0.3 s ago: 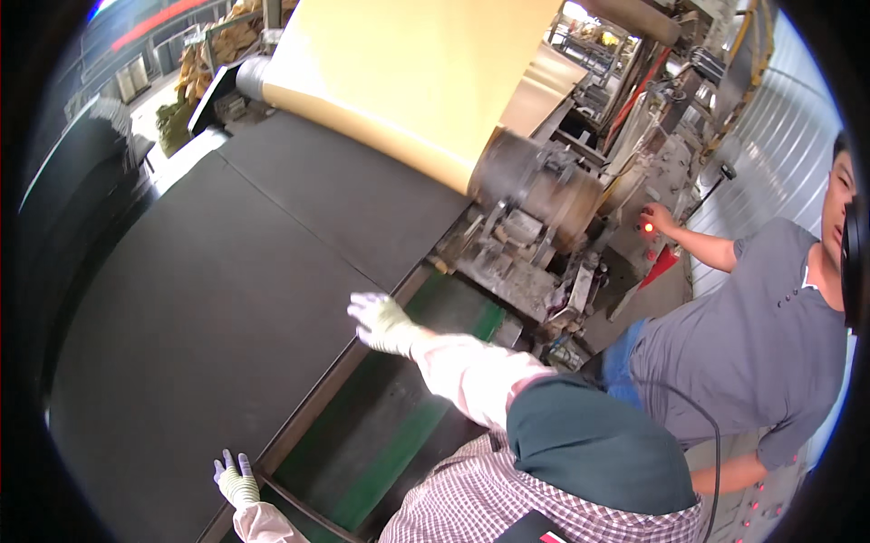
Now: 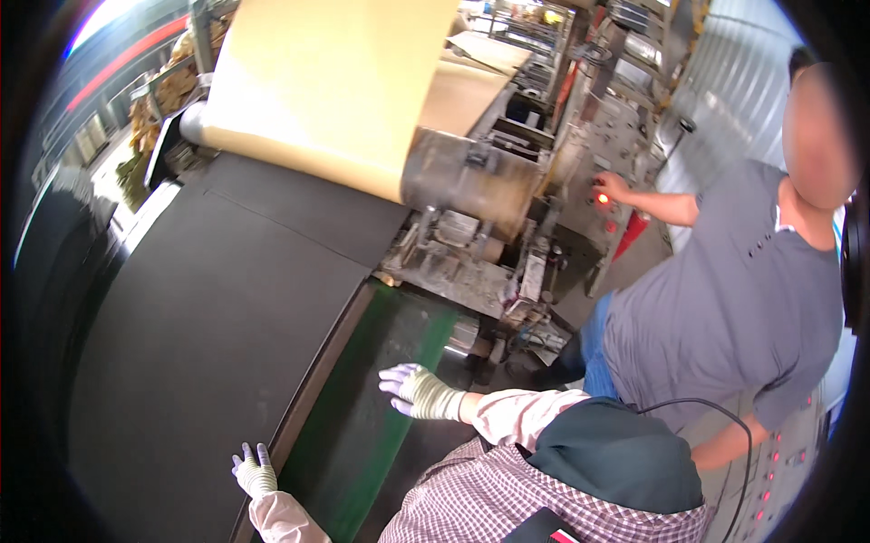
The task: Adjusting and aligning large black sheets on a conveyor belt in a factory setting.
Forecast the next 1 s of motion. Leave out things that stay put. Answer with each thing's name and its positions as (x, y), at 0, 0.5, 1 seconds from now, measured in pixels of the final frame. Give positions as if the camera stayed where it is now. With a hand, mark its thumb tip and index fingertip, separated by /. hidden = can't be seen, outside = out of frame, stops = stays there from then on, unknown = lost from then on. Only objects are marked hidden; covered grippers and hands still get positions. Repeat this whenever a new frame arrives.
large black sheet: (197, 360) (220, 311) (196, 357)
left hand: (261, 446)/(244, 445) (308, 368)/(286, 368) (261, 426)/(235, 423)
right hand: (394, 403)/(382, 386) (461, 432)/(451, 420) (513, 434)/(506, 424)

